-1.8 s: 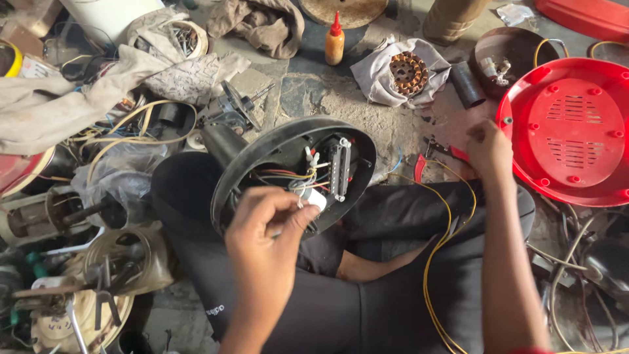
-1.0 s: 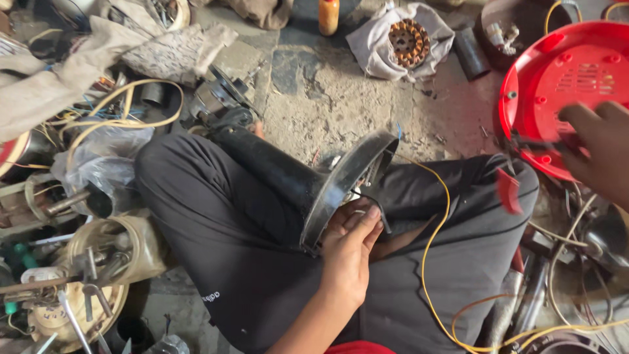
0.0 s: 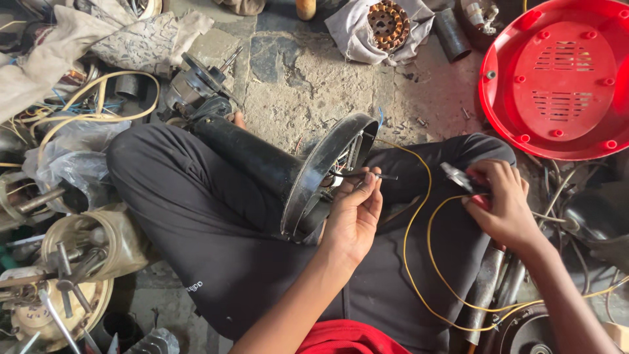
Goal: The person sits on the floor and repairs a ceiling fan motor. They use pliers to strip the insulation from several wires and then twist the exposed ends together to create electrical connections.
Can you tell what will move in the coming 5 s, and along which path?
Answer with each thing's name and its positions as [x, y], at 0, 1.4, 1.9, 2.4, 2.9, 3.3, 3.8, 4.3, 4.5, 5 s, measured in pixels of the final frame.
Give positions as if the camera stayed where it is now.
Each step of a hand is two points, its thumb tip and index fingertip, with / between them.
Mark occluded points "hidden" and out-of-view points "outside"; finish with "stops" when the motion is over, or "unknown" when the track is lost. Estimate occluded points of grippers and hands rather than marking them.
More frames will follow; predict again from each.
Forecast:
black table fan with exposed motor: [267, 160] [267, 160] [264, 165] [264, 162] [262, 160] [265, 171] [301, 96] [285, 81] [242, 69] [249, 69]
red-handled wire stripper pliers: [470, 187] [389, 198] [455, 172] [437, 102] [424, 99] [428, 113] stops
left hand: [369, 179]/[364, 172] [369, 177]/[360, 169] [368, 192]/[369, 176] [368, 210]/[370, 199] [364, 210]/[355, 202] [324, 265]/[320, 262] [194, 87]/[183, 57] [159, 13]/[155, 1] outside outside
right hand: [467, 204]/[471, 170] [387, 217]/[397, 187] [435, 181]/[432, 168] [429, 116]/[459, 100] [421, 108]/[442, 84] [341, 168]/[332, 119] [366, 36]/[342, 10] [393, 45]/[372, 15] [357, 51]/[345, 25] [318, 116]/[298, 102]

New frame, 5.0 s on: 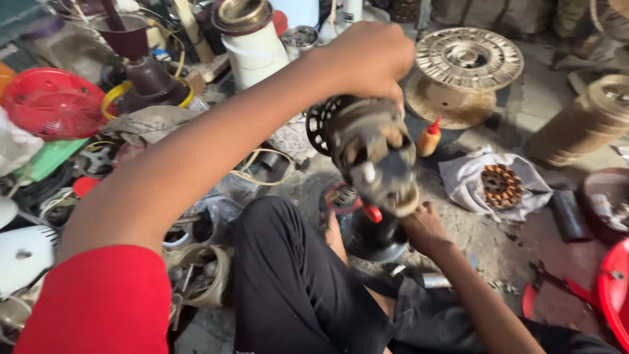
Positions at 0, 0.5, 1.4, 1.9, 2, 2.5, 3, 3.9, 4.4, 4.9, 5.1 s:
black table fan with exposed motor: [369, 177] [357, 160] [356, 138] [362, 135] [360, 136] [356, 133] stops
left hand: [390, 110]/[380, 79] [384, 48]/[372, 48] [333, 55]/[330, 49] [330, 54]/[327, 49] [330, 54]/[326, 49] [326, 51]/[320, 49] [325, 54]/[322, 54] [325, 50]/[319, 54] [288, 104]/[295, 103] [341, 189]/[343, 187] [350, 203]/[353, 194]
right hand: [411, 230]/[395, 210] [391, 241]/[395, 222] [351, 164]/[396, 157] [352, 165]/[371, 159] [358, 160]/[375, 151] [361, 164]/[365, 169] [345, 168]/[358, 151] [389, 168]/[371, 193] [385, 192]/[392, 212] [583, 267]/[579, 281] [597, 275]/[604, 279]

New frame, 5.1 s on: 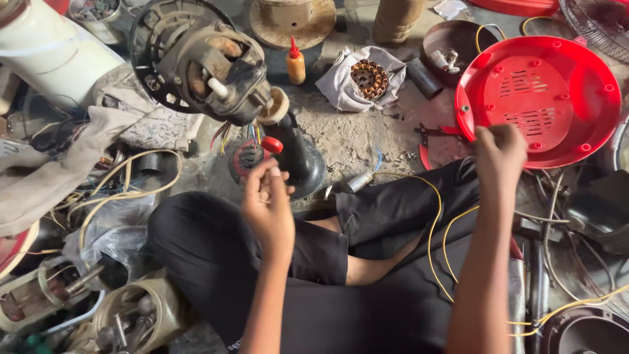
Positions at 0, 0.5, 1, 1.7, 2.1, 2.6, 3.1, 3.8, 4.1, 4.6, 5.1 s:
red-handled wire stripper pliers: [432, 140] [438, 149] [416, 145] [310, 156] [307, 155] [308, 168] [300, 163] [302, 158] [314, 157] stops
left hand: [272, 170]/[271, 160] [265, 140]/[259, 128] [267, 142]/[271, 131] [278, 132]/[271, 123] [282, 134]/[274, 118] [278, 131]/[274, 129] [279, 134]/[274, 125] [282, 132]/[277, 113] [288, 145]/[278, 117] [294, 140]/[282, 140] [292, 146]/[281, 143]
right hand: [476, 130]/[481, 131] [445, 169]/[437, 124] [420, 159]/[420, 132] [319, 181]/[326, 132] [317, 182]/[325, 131] [308, 192]/[322, 146] [295, 183]/[312, 145] [305, 177]/[314, 140] [318, 183]/[317, 148] [325, 185]/[313, 153] [327, 186]/[313, 154]

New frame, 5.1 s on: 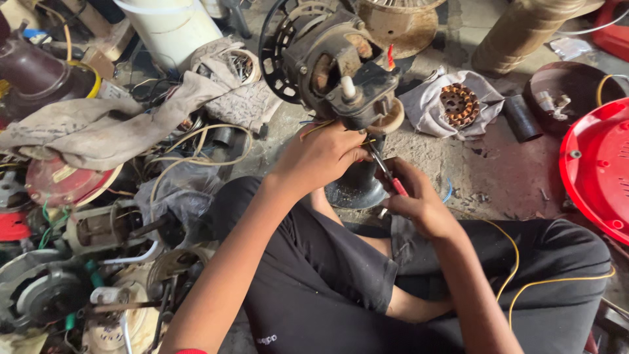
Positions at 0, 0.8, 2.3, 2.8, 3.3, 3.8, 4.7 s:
red-handled wire stripper pliers: [390, 175] [382, 175] [383, 176] [390, 182] [386, 197] [374, 202] [373, 186]
left hand: [367, 153]/[357, 147] [372, 144]/[357, 143] [362, 165]/[353, 143] [372, 146]/[345, 144] [358, 169]/[346, 132] [332, 154]/[341, 150] [363, 141]/[361, 136]
right hand: [389, 202]/[381, 165] [365, 200]/[372, 162] [377, 204]/[381, 167] [378, 199]/[377, 176] [388, 206]/[372, 191] [363, 220]/[361, 193] [356, 210]/[375, 171]

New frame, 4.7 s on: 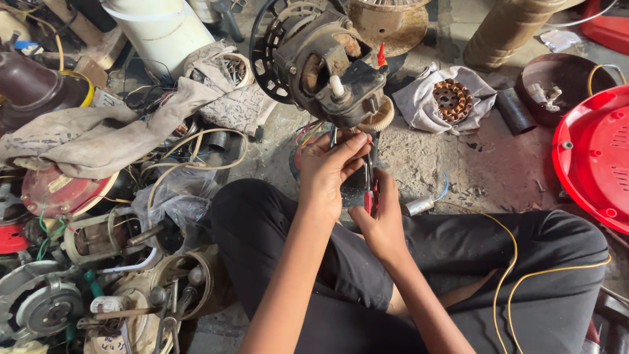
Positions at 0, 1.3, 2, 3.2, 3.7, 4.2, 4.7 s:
red-handled wire stripper pliers: [371, 185] [379, 172] [378, 170] [392, 184] [379, 196] [383, 197] [371, 199]
left hand: [359, 140]/[356, 135] [350, 148]/[355, 129] [359, 141]/[357, 148] [367, 164]/[347, 134] [328, 140]/[335, 142] [329, 153]/[336, 150] [351, 139]/[349, 134]
right hand: [354, 209]/[372, 170] [371, 195]/[382, 154] [373, 191]/[385, 145] [403, 193]/[380, 183] [376, 213]/[364, 193] [380, 212]/[369, 192] [356, 222]/[364, 190]

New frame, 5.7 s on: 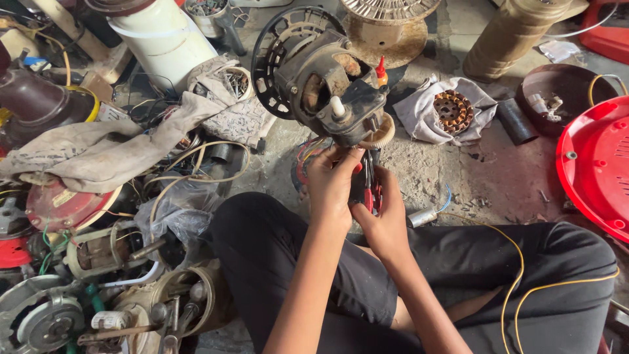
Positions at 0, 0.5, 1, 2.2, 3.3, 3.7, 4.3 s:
red-handled wire stripper pliers: [371, 184] [388, 180] [402, 177] [381, 183] [379, 191] [373, 188] [374, 188]
left hand: [359, 147]/[359, 146] [362, 165]/[361, 144] [365, 159]/[353, 144] [359, 163]/[353, 153] [359, 159]/[359, 149] [355, 162]/[359, 152] [352, 163]/[357, 152]
right hand: [355, 206]/[370, 169] [376, 203]/[385, 174] [393, 203]/[398, 167] [376, 217]/[371, 180] [368, 217]/[379, 174] [362, 213]/[377, 168] [365, 211]/[378, 172]

